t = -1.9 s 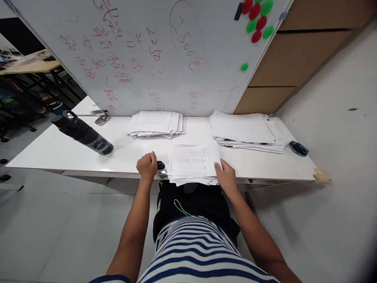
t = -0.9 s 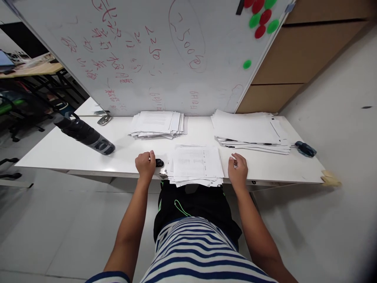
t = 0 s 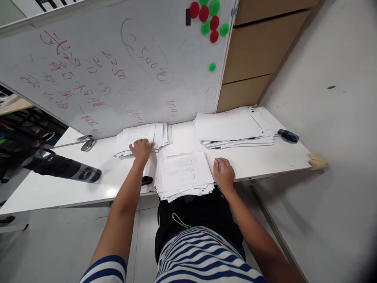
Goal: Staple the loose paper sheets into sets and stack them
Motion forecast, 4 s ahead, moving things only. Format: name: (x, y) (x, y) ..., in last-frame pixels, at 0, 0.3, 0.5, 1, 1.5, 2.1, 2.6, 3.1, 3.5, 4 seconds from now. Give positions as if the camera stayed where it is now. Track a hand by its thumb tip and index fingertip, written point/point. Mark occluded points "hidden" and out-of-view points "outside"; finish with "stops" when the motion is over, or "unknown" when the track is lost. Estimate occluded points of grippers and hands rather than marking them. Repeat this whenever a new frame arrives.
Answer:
paper set printed with four boxed tables: (139, 135) (137, 136) (137, 136) (138, 135) (138, 135) (180, 173) (178, 179) (177, 174) (182, 171) (182, 177)
left hand: (153, 143)/(148, 142) (146, 141)/(146, 142) (147, 141)/(144, 141) (152, 142)/(146, 140) (143, 137)/(143, 145) (145, 173)/(157, 162) (126, 190)/(149, 174) (155, 184)/(160, 176) (170, 180)/(172, 173) (157, 181)/(154, 171)
right hand: (217, 162)/(215, 159) (217, 162)/(214, 159) (217, 162)/(214, 159) (217, 162)/(215, 159) (217, 162)/(214, 159) (211, 194)/(201, 170) (198, 177)/(195, 173) (193, 175)/(194, 177) (194, 174)/(193, 170) (196, 181)/(196, 177)

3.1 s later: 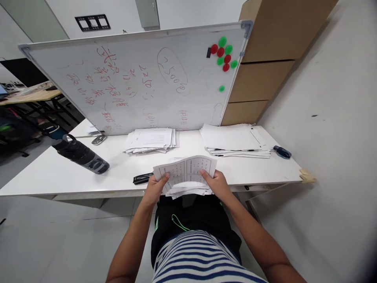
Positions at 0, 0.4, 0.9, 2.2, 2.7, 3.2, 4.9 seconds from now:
black stapler: (143, 178) (143, 178) (143, 178) (146, 182) (144, 180) (147, 180) (152, 173)
paper set printed with four boxed tables: (185, 170) (188, 170) (187, 175) (170, 185) (172, 184) (174, 186) hidden
left hand: (167, 174)/(171, 170) (178, 175)/(179, 171) (166, 175)/(163, 166) (152, 184)/(150, 177) (161, 161)/(159, 161) (164, 166)/(162, 163) (143, 172)/(148, 180)
right hand: (201, 170)/(200, 174) (200, 172)/(199, 170) (202, 178)/(201, 176) (181, 185)/(181, 178) (183, 183)/(182, 177) (185, 193)/(183, 193) unknown

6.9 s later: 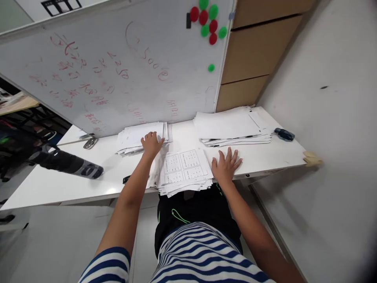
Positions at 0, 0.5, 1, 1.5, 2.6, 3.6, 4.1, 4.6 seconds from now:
blank white paper set: (141, 134) (141, 135) (140, 134) (154, 138) (174, 167) (176, 168) (174, 166) (177, 173)
left hand: (162, 139)/(158, 134) (159, 138)/(156, 136) (154, 139)/(153, 138) (142, 149)/(139, 148) (144, 183)/(146, 188) (148, 180)/(147, 181) (154, 182)/(153, 169) (160, 178)/(159, 171)
right hand: (215, 159)/(219, 151) (215, 159)/(218, 152) (215, 158)/(218, 152) (214, 159)/(217, 153) (196, 170)/(194, 164) (196, 173)/(194, 168) (195, 172)/(193, 165) (195, 173)/(194, 170)

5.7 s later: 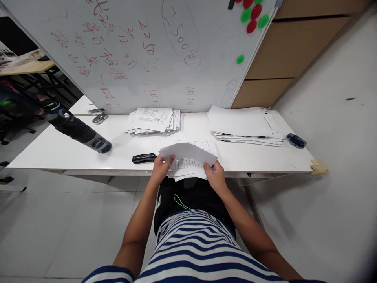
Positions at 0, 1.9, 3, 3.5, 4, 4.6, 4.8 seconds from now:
blank white paper set: (188, 153) (178, 166) (172, 165) (172, 166) (173, 164) (183, 164) (187, 157)
left hand: (174, 155)/(172, 152) (150, 162)/(148, 156) (161, 146)/(156, 144) (159, 142)/(155, 140) (142, 155)/(146, 161) stops
right hand: (204, 163)/(204, 160) (194, 169)/(192, 162) (188, 165)/(185, 162) (186, 172)/(184, 174) (189, 167)/(187, 172) (200, 166)/(197, 166) (206, 160)/(202, 159)

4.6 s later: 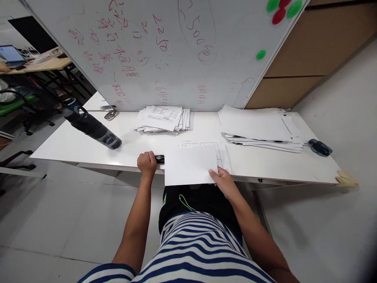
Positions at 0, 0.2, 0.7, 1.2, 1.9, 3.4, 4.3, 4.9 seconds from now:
blank white paper set: (191, 165) (197, 158) (203, 157) (203, 157) (204, 159) (211, 150) stops
paper set with dense statement print: (162, 117) (162, 117) (162, 117) (162, 117) (162, 117) (180, 114) (196, 158) (199, 158)
left hand: (151, 153)/(154, 158) (150, 153)/(153, 159) (150, 152)/(154, 157) (162, 159)/(163, 156) (185, 171)/(178, 160) (173, 118)/(171, 123) (180, 158)/(180, 153) (183, 158)/(183, 156)
right hand: (209, 170)/(206, 168) (216, 164)/(212, 162) (219, 160)/(224, 151) (221, 163)/(229, 152) (216, 175)/(226, 163) (231, 153)/(233, 148) (217, 161)/(217, 156) (218, 161)/(214, 157)

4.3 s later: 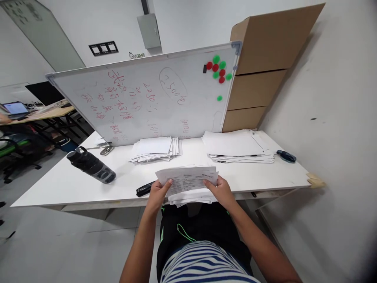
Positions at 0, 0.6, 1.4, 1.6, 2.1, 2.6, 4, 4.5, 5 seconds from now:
black stapler: (146, 189) (146, 189) (146, 189) (146, 189) (151, 187) (152, 189) (153, 192) (159, 189) (157, 191)
paper set with dense statement print: (187, 180) (190, 179) (189, 182) (188, 182) (193, 188) (183, 195) (182, 184) stops
left hand: (172, 180)/(172, 177) (175, 181)/(175, 179) (174, 183)/(174, 181) (171, 185)/(170, 180) (155, 188)/(153, 183) (159, 191)/(157, 187) (169, 173)/(162, 164) (151, 175)/(146, 167) (157, 188)/(159, 187)
right hand: (204, 179)/(204, 175) (206, 180)/(203, 176) (209, 186)/(204, 182) (209, 186)/(205, 182) (208, 191)/(205, 186) (199, 196)/(195, 191) (196, 183)/(195, 180) (194, 186)/(193, 183) (198, 184)/(199, 188)

